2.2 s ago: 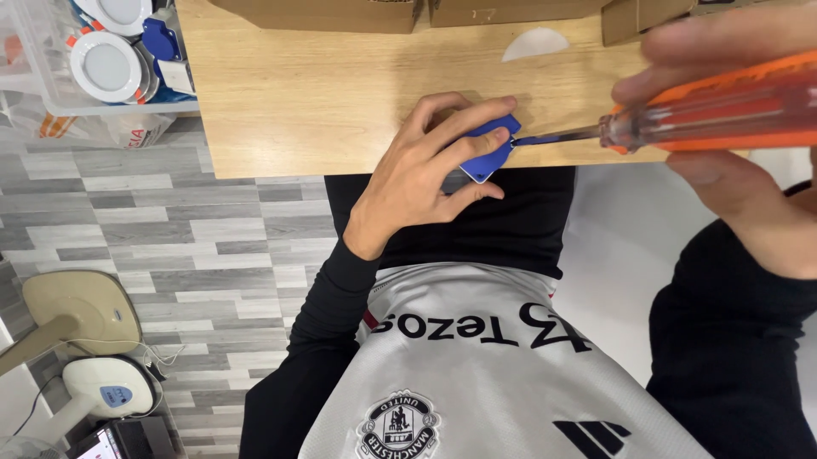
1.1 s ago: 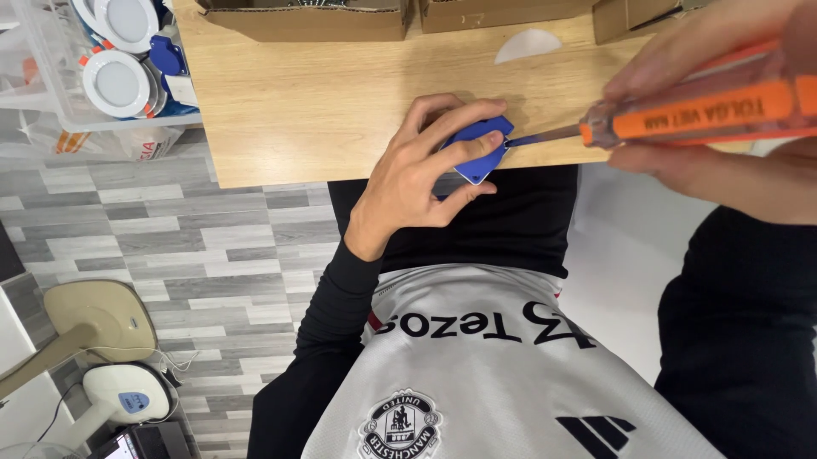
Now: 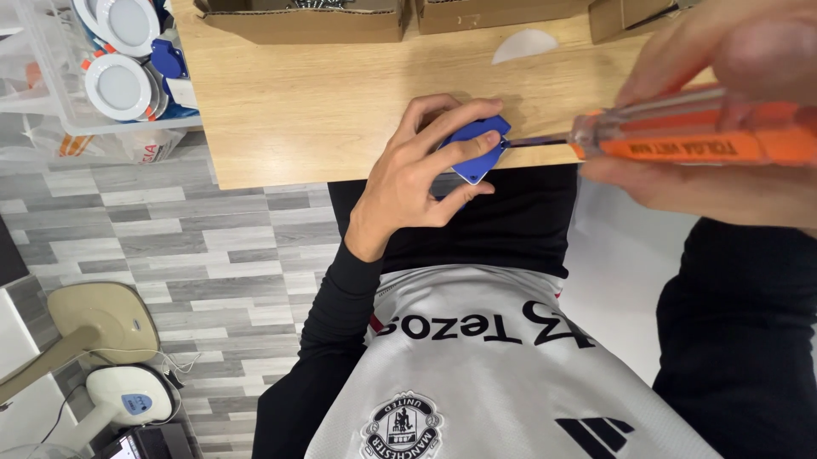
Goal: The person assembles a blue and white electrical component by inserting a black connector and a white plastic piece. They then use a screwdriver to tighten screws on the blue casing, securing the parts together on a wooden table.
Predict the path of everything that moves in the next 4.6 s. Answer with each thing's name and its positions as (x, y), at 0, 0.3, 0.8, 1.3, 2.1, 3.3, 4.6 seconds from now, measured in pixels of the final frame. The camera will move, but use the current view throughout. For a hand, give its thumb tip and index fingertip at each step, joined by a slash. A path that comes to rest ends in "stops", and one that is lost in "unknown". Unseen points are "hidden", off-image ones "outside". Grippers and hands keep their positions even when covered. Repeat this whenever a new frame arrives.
orange-handled screwdriver: (625, 133) (629, 133) (621, 138) (629, 138) (616, 143) hidden (703, 69)
right hand: (579, 135)/(637, 131) (564, 138)/(716, 117) (618, 172)/(609, 55) (660, 134)/(736, 84) (580, 167)/(703, 85) unknown

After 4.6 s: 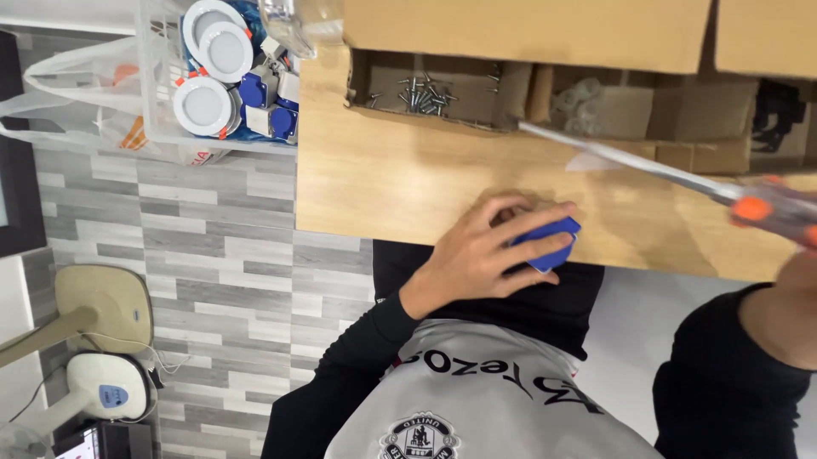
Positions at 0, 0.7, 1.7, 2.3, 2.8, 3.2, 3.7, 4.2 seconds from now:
orange-handled screwdriver: (753, 207) (599, 121) (727, 318) (724, 331) (716, 318) (717, 305) (747, 302) (759, 291)
blue and white electrical socket: (548, 244) (552, 225) (546, 232) (546, 232) (546, 232) (546, 232) (544, 233) (546, 246)
small silver screw: hidden hidden (515, 235) (525, 272) (516, 272) (522, 279) (558, 280) (577, 262)
left hand: (563, 276)/(571, 235) (567, 254)/(568, 220) (511, 264)/(497, 233) (524, 274)/(519, 270) (516, 277)/(513, 275) (517, 281)/(518, 286) (535, 271)/(569, 250) (547, 277)/(575, 247)
right hand: (802, 225)/(747, 208) (609, 138)/(621, 93) outside (816, 371)/outside outside outside outside/(816, 278) outside

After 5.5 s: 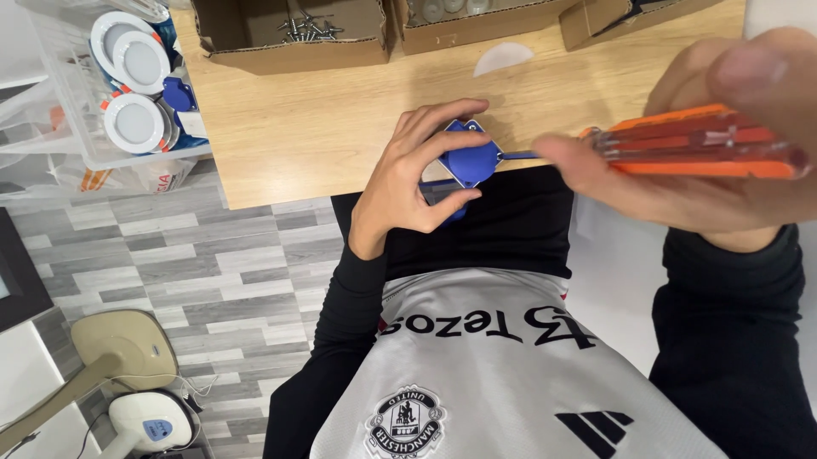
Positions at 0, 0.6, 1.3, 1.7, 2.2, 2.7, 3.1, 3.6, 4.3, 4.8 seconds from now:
orange-handled screwdriver: (625, 145) (612, 142) (627, 135) (615, 133) (609, 149) (597, 144) (609, 154) (604, 167) (612, 153) (593, 167)
small silver screw: (499, 156) (505, 153) (514, 154) (510, 154) (514, 155) (511, 154) (522, 153) (519, 152) (531, 149) (524, 152)
right hand: (540, 137)/(678, 122) (670, 128)/(603, 141) (642, 155)/(704, 70) (608, 151)/(628, 90) (514, 150)/(667, 106) (630, 109)/(561, 126) (528, 177)/(641, 99) (644, 163)/(583, 146) (623, 173)/(624, 115) (574, 171)/(592, 117)

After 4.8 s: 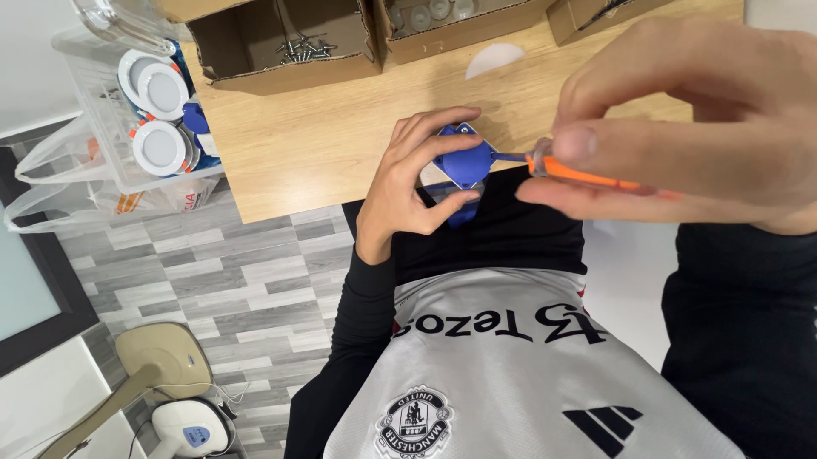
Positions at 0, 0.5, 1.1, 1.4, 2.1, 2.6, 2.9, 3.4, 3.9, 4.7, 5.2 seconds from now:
orange-handled screwdriver: (559, 166) (563, 164) (564, 164) (565, 168) (556, 151) (612, 77) (457, 28) (388, 14) (384, 4) (634, 108) (632, 141)
blue and white electrical socket: (463, 157) (463, 156) (464, 156) (465, 156) (461, 154) (468, 148) (465, 132) (460, 131) (460, 132) (460, 142) (460, 142)
small silver screw: (463, 129) (463, 128) (465, 128) (465, 128) hidden hidden hidden hidden hidden (438, 130) (438, 130)
small silver screw: (492, 156) (491, 155) (494, 154) (495, 154) (493, 144) (488, 124) (477, 105) (472, 104) (468, 102) (473, 117) (473, 117)
small silver screw: hidden hidden hidden hidden hidden hidden hidden hidden (263, 6) (405, 106) (418, 157)
left hand: (482, 190)/(480, 143) (481, 191)/(479, 144) (481, 190)/(480, 142) (482, 189)/(481, 142) (490, 187)/(474, 137) (490, 183)/(463, 122) (477, 162)/(448, 110) (473, 160)/(440, 117) (474, 162)/(441, 114) (383, 157)/(366, 119) (421, 165)/(415, 149)
right hand: (545, 171)/(549, 118) (583, 157)/(523, 141) (500, 171)/(567, 122) (582, 175)/(561, 147) (529, 192)/(572, 112) (749, 114)/(714, 44) (508, 57)/(554, 12) (395, 28)/(419, 15) (427, 18)/outside (745, 116)/(745, 82) (740, 142)/(778, 113)

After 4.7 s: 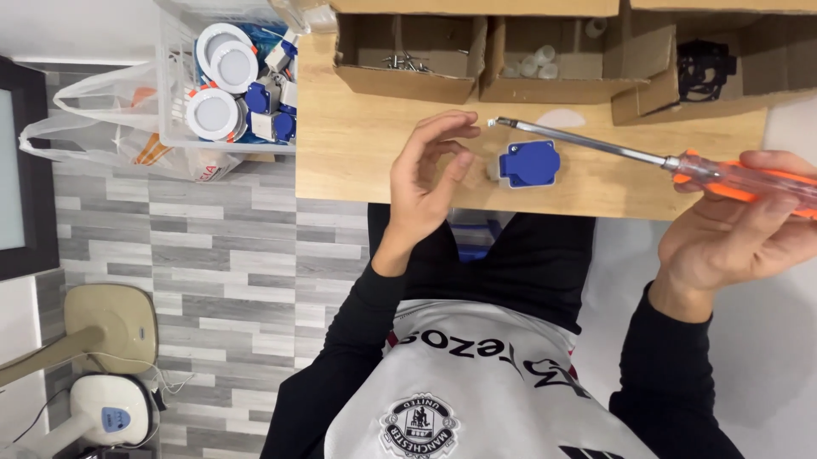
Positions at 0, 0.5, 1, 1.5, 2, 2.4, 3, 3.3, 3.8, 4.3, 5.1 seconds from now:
orange-handled screwdriver: (692, 170) (677, 201) (671, 207) (702, 206) (746, 188) (723, 169) (697, 154) (686, 161) (680, 162) (681, 168) (709, 166)
blue and white electrical socket: (529, 163) (529, 163) (529, 163) (529, 163) (529, 165) (529, 171) (535, 177) stops
small silver screw: (513, 149) (513, 149) (513, 149) (513, 149) (511, 159) (509, 166) (515, 172) (516, 173) stops
small silver screw: (493, 122) (493, 167) (501, 178) (514, 213) (552, 194) (561, 181) (574, 171) (572, 175) (578, 176) (581, 175) (613, 167)
left hand: (470, 156)/(467, 120) (493, 174)/(493, 159) (495, 183)/(497, 175) (529, 220)/(529, 203) (514, 197)/(547, 148) (528, 200)/(542, 142) (540, 206)/(549, 151) stops
right hand: (788, 191)/(786, 169) (770, 219)/(803, 202) (757, 224)/(792, 204) (786, 206)/(760, 188) outside (806, 173)/(784, 114) (718, 164)/(720, 97) (642, 164)/(700, 140) (674, 193)/(667, 123) (642, 189)/(693, 151) (719, 187)/(808, 101)

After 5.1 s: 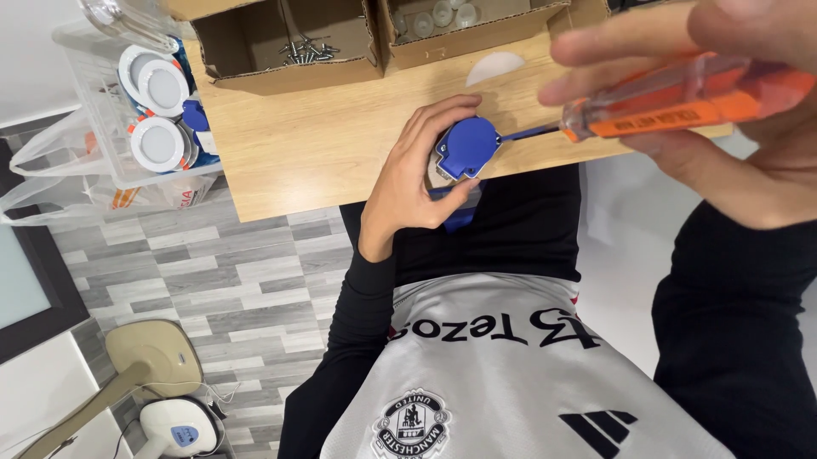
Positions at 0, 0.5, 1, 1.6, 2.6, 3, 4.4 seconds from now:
orange-handled screwdriver: (606, 115) (597, 118) (594, 107) (591, 112) (588, 107) (585, 119) (586, 123)
right hand: (638, 128)/(687, 13) (527, 149)/(637, 42) (619, 138)/(619, 36) (533, 146)/(609, 65) (560, 135)/(602, 51) (553, 170)/(604, 38) (604, 146)/(605, 62)

